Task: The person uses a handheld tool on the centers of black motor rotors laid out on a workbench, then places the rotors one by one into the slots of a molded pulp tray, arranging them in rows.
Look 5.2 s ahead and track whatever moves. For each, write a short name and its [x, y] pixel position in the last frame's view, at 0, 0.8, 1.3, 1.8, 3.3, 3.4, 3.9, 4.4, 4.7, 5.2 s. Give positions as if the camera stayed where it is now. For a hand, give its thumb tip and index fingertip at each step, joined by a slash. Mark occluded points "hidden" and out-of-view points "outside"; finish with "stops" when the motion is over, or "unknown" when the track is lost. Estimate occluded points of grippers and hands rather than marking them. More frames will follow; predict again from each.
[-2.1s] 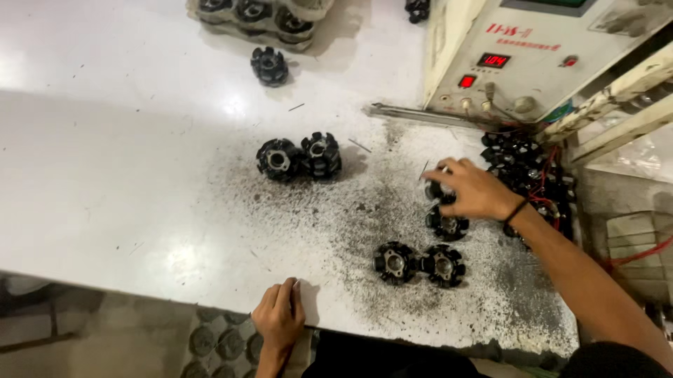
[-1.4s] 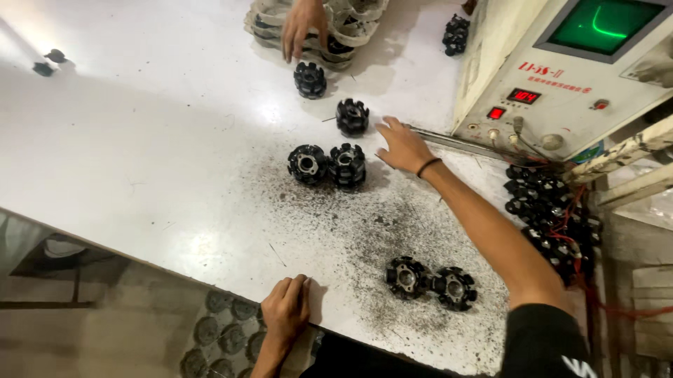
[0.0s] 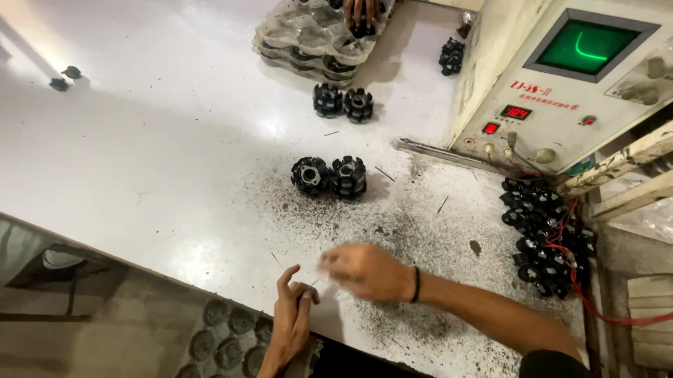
black motor rotor: [348, 171] [348, 171] [348, 171] [348, 171] [458, 286] [460, 288] [467, 277] stops
black motor rotor: [349, 192] [349, 192] [349, 192] [349, 192] [392, 218] [386, 217] [414, 237] [419, 219] stops
black motor rotor: [310, 174] [310, 174] [310, 174] [310, 174] [310, 174] [310, 174] [310, 175] [378, 237] [420, 287] [417, 252]
black motor rotor: hidden hidden hidden hidden hidden hidden hidden [347, 177] [352, 185] [396, 318]
thin solder wire: [313, 282] [292, 247] [295, 250] [289, 265] stops
left hand: [306, 291]/[298, 266] [252, 276]/[259, 274] [260, 276]/[264, 273] [257, 275]/[194, 291] [414, 239]/[403, 223] [390, 240]/[379, 216] [327, 189]/[303, 173] [369, 263]/[375, 242] [365, 219]/[360, 194] [388, 346]/[391, 317]
right hand: [336, 273]/[326, 267] [349, 213]/[343, 215] [388, 255]/[384, 238] [433, 348]/[438, 331] [443, 293]/[453, 279] [443, 309]/[456, 292] [405, 258]/[417, 249] [419, 239]/[427, 234] [408, 302]/[415, 278] [394, 258]/[419, 258]

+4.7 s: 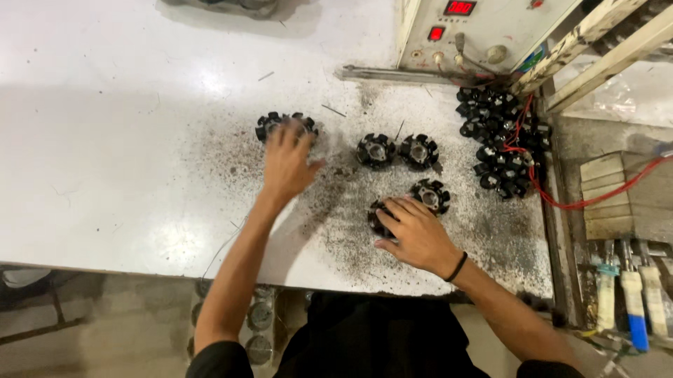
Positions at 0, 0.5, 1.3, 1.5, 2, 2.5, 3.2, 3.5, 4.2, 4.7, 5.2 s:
black motor rotor: [386, 218] [378, 185] [383, 194] stops
black motor rotor: [300, 130] [368, 254] [394, 232] [397, 235] stops
black motor rotor: [271, 128] [271, 128] [344, 235] [355, 233] stops
thin solder wire: [224, 246] [224, 246] [224, 246] [224, 246] [234, 229] [268, 253] [360, 316] hidden hidden hidden hidden
blue-handled soldering iron: outside outside outside outside outside outside [464, 266] [448, 245] [461, 278] [450, 281] [448, 280]
left hand: [323, 164]/[312, 138] [367, 280]/[365, 253] [350, 253]/[334, 234] [362, 231]/[353, 212] [291, 177]/[290, 160] [293, 198]/[298, 197] [462, 281]/[470, 277] [447, 268]/[457, 267] [372, 244]/[384, 235] [378, 245]/[381, 243] [375, 246]/[383, 242]
right hand: [379, 235]/[382, 211] [359, 196]/[384, 190] [393, 259]/[397, 237] [388, 258]/[402, 241] [439, 175]/[441, 175] outside [459, 314]/[464, 313] [419, 326]/[443, 286] [467, 291]/[462, 274] [449, 298]/[448, 278] [448, 295]/[445, 277]

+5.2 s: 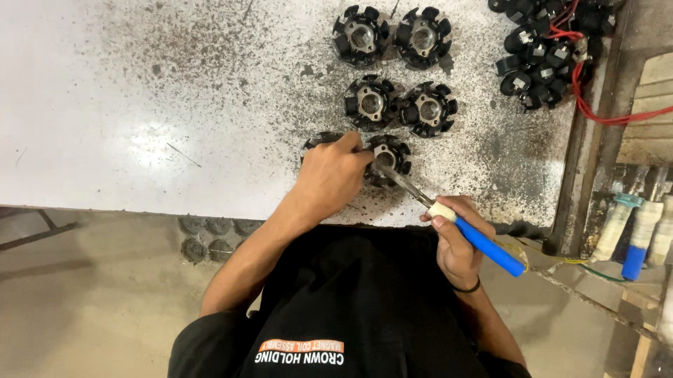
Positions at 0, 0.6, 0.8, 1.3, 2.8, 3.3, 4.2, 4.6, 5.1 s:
blue-handled soldering iron: [443, 213] [443, 213] [444, 214] [450, 199] [397, 192] [395, 193] [431, 149] [430, 150] [435, 147]
left hand: [358, 166]/[368, 161] [360, 169]/[369, 157] [358, 169]/[368, 157] [294, 161]/[301, 147] [314, 170]/[316, 162] [311, 167]/[315, 159] [342, 111]/[353, 104] [343, 111]/[352, 104] [349, 109]/[351, 109]
right hand: [439, 220]/[439, 200] [439, 222]/[439, 200] [443, 220]/[441, 199] [465, 202]/[453, 184] [407, 192]/[399, 178] [404, 195]/[397, 179] [435, 150]/[429, 135] stops

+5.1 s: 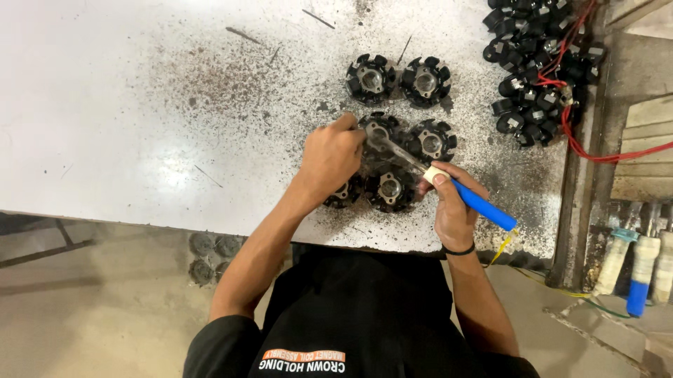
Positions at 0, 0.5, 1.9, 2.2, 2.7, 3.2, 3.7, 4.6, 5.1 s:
thin solder wire: hidden hidden [284, 222] [288, 218] [288, 217] [290, 215] [297, 203] [310, 182] [313, 188]
blue-handled soldering iron: [436, 176] [431, 178] [427, 113] [425, 112] [426, 111] [428, 111] [424, 111] [466, 122] [467, 122]
left hand: [359, 141]/[361, 141] [359, 138]/[360, 137] [348, 88]/[353, 79] [342, 87]/[352, 78] [347, 89]/[356, 83] [350, 86]/[354, 82] [353, 84]/[353, 82] [391, 76]/[399, 71] [398, 77]/[406, 74]
right hand: [438, 178]/[433, 165] [432, 181]/[428, 166] [429, 113]/[423, 102] [425, 112]/[422, 99] [426, 112]/[422, 99] [430, 111]/[425, 97] [424, 113]/[420, 99] [470, 122]/[465, 109] [470, 121]/[466, 108]

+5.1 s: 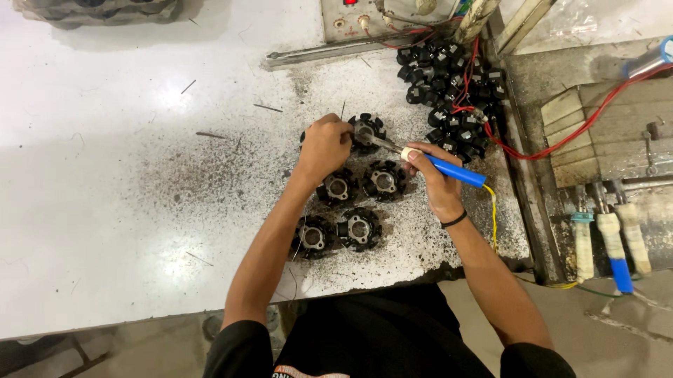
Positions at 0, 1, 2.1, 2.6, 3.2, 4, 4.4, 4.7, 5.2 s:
thin solder wire: [298, 246] [293, 248] hidden [292, 269] [294, 270] stops
blue-handled soldering iron: [412, 155] [407, 156] [426, 213] [413, 215] [414, 217] [413, 216] [415, 218] [424, 215] [423, 216]
left hand: [345, 134]/[351, 130] [346, 133]/[350, 131] [359, 183]/[360, 172] [352, 178]/[358, 174] [354, 177]/[361, 171] stops
right hand: [414, 154]/[408, 144] [409, 157]/[406, 147] [426, 216]/[424, 203] [414, 219]/[412, 205] [412, 220]/[412, 206] [413, 220]/[412, 206] [414, 222]/[414, 207] [424, 216]/[423, 203] [424, 218]/[423, 205]

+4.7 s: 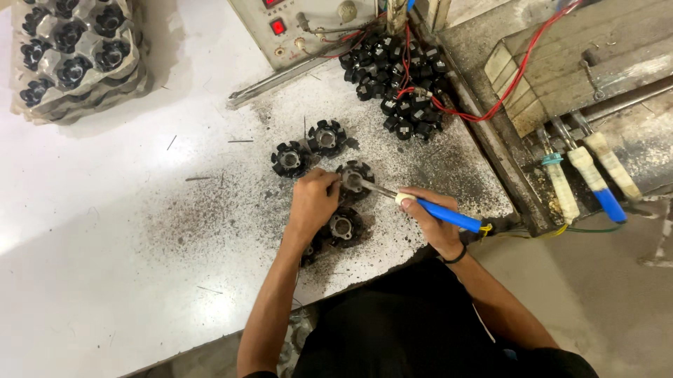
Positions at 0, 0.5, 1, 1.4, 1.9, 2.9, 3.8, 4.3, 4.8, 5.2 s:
thin solder wire: [299, 278] [302, 278] [305, 281] [308, 284] [316, 290] [325, 289] hidden hidden hidden hidden
blue-handled soldering iron: [406, 200] [405, 200] [423, 182] [387, 147] [385, 145] [367, 135] [422, 204] [408, 192] [403, 193] [398, 194]
left hand: [336, 182]/[339, 175] [336, 183]/[340, 178] [307, 176]/[319, 170] [309, 148]/[315, 142] [322, 152]/[326, 148] [337, 149]/[335, 142] [342, 196]/[347, 192] [346, 195]/[351, 190] [355, 192]/[358, 185] [334, 193]/[337, 191]
right hand: [406, 201]/[402, 188] [405, 202]/[402, 190] [422, 186]/[417, 170] [386, 146]/[383, 136] [382, 143]/[379, 135] [361, 134]/[366, 130] [423, 204]/[420, 190] [405, 191]/[408, 179] [400, 192]/[402, 179] [396, 194]/[397, 181]

